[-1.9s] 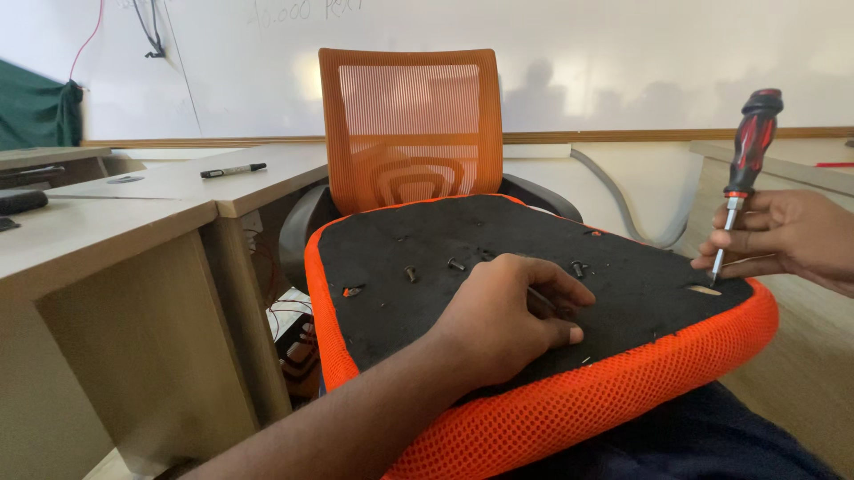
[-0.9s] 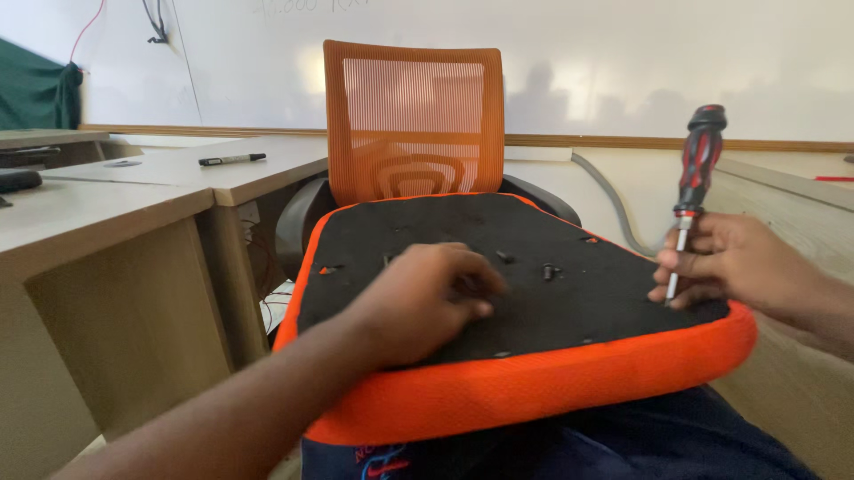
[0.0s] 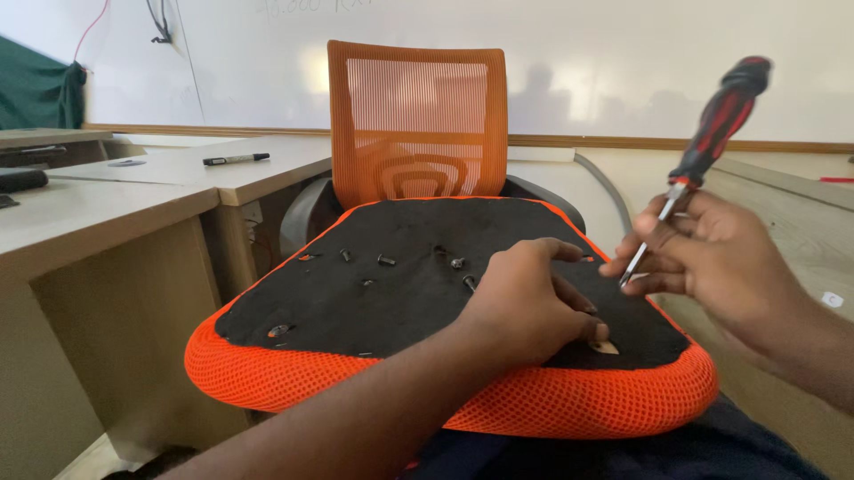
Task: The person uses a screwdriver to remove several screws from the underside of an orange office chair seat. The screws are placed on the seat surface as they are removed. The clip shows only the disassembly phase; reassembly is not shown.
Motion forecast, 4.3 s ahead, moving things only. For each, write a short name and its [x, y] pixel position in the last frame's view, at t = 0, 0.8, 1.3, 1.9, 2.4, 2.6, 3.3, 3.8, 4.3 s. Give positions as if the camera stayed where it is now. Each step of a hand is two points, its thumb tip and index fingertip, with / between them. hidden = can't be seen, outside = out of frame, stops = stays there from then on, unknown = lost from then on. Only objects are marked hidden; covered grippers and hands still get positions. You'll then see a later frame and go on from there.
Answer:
red and black screwdriver: [694, 167] [670, 206] [611, 202] [648, 203] [636, 196] [641, 197] [637, 195] [631, 194] [621, 193]
left hand: [597, 335]/[580, 264] [594, 333]/[581, 299] [607, 354]/[572, 284] [605, 351]/[583, 305] [611, 357]/[580, 309] [606, 351]/[580, 312] [597, 345]/[580, 306] [598, 346]/[579, 302] [602, 350]/[586, 292]
right hand: [650, 217]/[641, 229] [623, 254]/[622, 263] [590, 263]/[588, 261] [604, 259]/[601, 260] [597, 259]/[595, 262] [599, 256]/[595, 261] [602, 255]/[596, 261] [596, 257]/[588, 252] [593, 257]/[589, 256]

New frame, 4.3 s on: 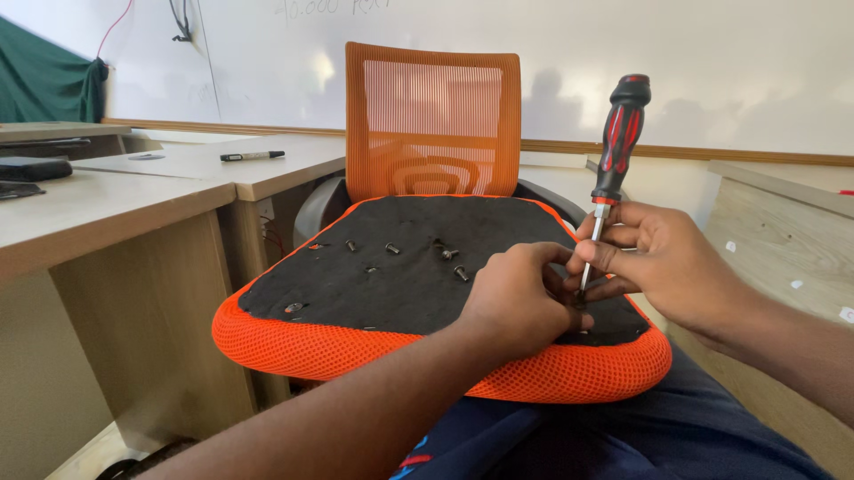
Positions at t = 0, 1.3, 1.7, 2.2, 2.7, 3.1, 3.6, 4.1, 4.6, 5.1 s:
red and black screwdriver: [608, 181] [596, 191] [612, 187] [622, 186] [636, 182] [652, 182] [629, 189] [627, 182] [629, 183] [619, 189]
left hand: [585, 327]/[574, 275] [591, 334]/[577, 299] [586, 321]/[579, 290] [582, 325]/[570, 288] [598, 352]/[570, 336] [598, 352]/[566, 344] [577, 328]/[552, 318] stops
right hand: [580, 241]/[578, 241] [584, 251]/[580, 249] [588, 245]/[587, 245] [589, 244]/[591, 239] [601, 238]/[599, 237] [609, 228]/[610, 232] [595, 253]/[592, 241] [586, 257]/[585, 247] [591, 255]/[588, 243] [584, 262]/[582, 250]

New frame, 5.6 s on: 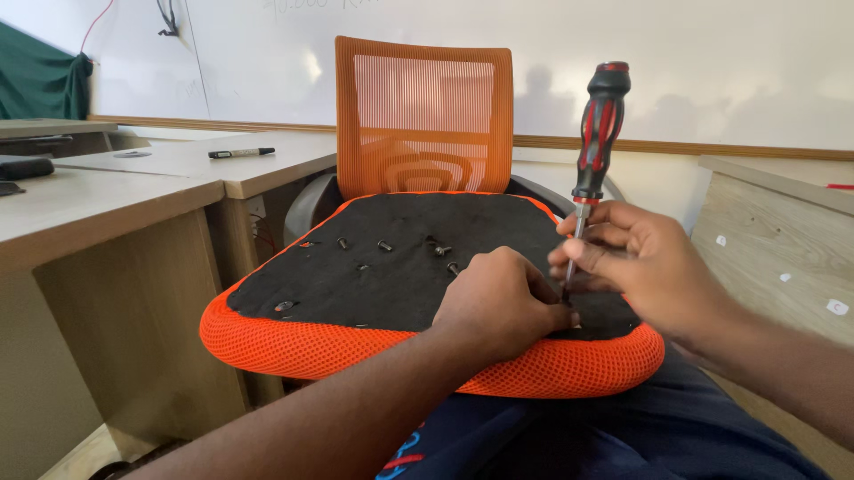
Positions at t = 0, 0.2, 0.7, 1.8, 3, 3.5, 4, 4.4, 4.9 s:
red and black screwdriver: [590, 177] [595, 180] [589, 179] [595, 183] [578, 185] [584, 185] [571, 188] [568, 190] [586, 190]
right hand: [569, 245]/[559, 234] [574, 244]/[566, 236] [563, 247]/[559, 239] [571, 243]/[562, 234] [565, 246]/[551, 236] [566, 253]/[564, 243] [566, 249]/[549, 237] [561, 260]/[550, 247] [557, 255]/[559, 255]

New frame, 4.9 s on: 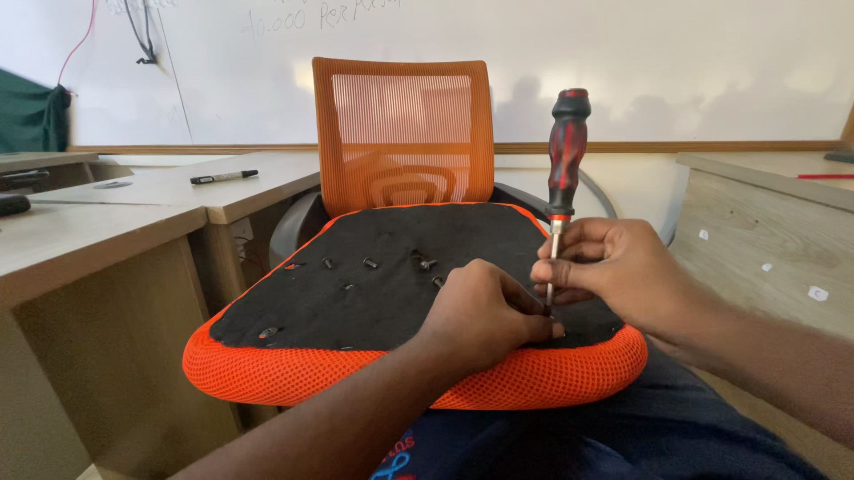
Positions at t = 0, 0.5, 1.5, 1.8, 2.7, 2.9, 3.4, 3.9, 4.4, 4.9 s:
red and black screwdriver: [562, 197] [561, 199] [554, 203] [562, 202] [546, 203] [555, 203] [552, 206] [549, 207] [563, 192] [570, 201]
left hand: [556, 336]/[536, 326] [555, 336]/[534, 327] [553, 336]/[535, 327] [555, 328]/[539, 316] [551, 332]/[536, 321] [553, 328]/[535, 320] [554, 332]/[525, 326] [548, 327]/[519, 323] [560, 324]/[540, 312] [543, 314]/[524, 306]

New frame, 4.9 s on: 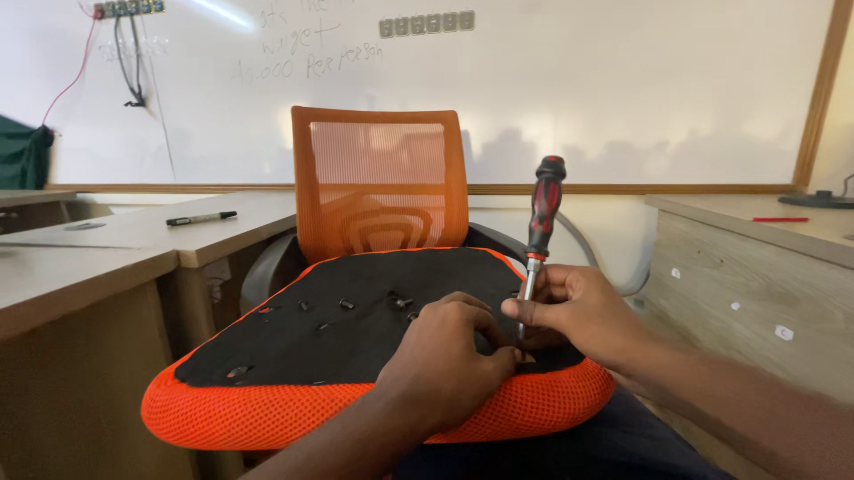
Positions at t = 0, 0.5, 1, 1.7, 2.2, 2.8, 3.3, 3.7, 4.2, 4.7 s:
red and black screwdriver: [539, 244] [480, 258] [524, 254] [512, 250] [506, 252] [499, 252] [509, 251] [515, 251] [512, 250] [508, 248]
left hand: [515, 355]/[498, 346] [519, 366]/[490, 360] [521, 370]/[501, 364] [521, 371]/[502, 366] [521, 373]/[501, 369] [521, 371]/[499, 369] [519, 365]/[499, 361] [521, 361]/[504, 359] [529, 345]/[496, 370] [525, 359]/[509, 348]
right hand: [508, 305]/[513, 306] [507, 301]/[496, 302] [509, 307]/[506, 312] [498, 314]/[501, 311] [514, 299]/[498, 305] [510, 309]/[497, 307] [507, 311]/[500, 306] [515, 221]/[494, 215] [495, 238]/[502, 225] [497, 258]/[489, 251]

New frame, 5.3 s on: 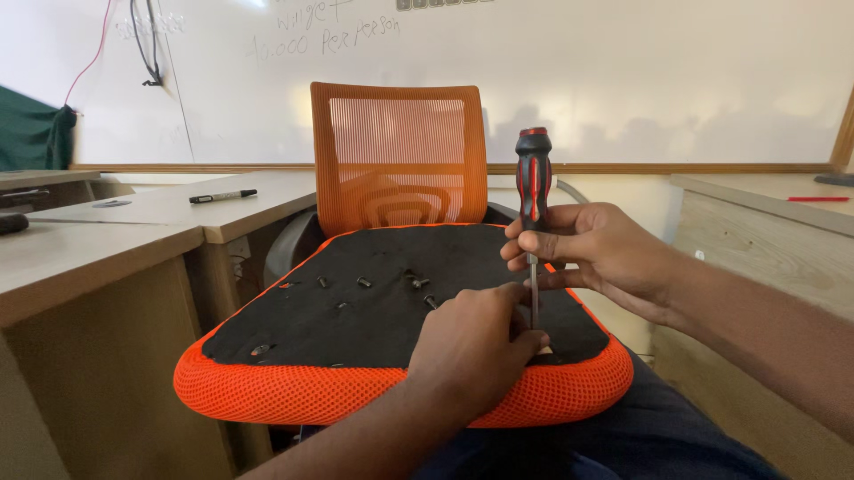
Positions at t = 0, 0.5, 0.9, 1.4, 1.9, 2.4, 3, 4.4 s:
red and black screwdriver: [534, 228] [563, 230] [560, 227] [543, 228] [548, 227] [529, 227] stops
right hand: [528, 235]/[513, 240] [586, 139]/[558, 122] [555, 160]/[542, 131] [554, 165]/[516, 164] [547, 173]/[533, 174] [523, 228]/[506, 219] [523, 230]/[501, 219] [535, 225]/[510, 234]

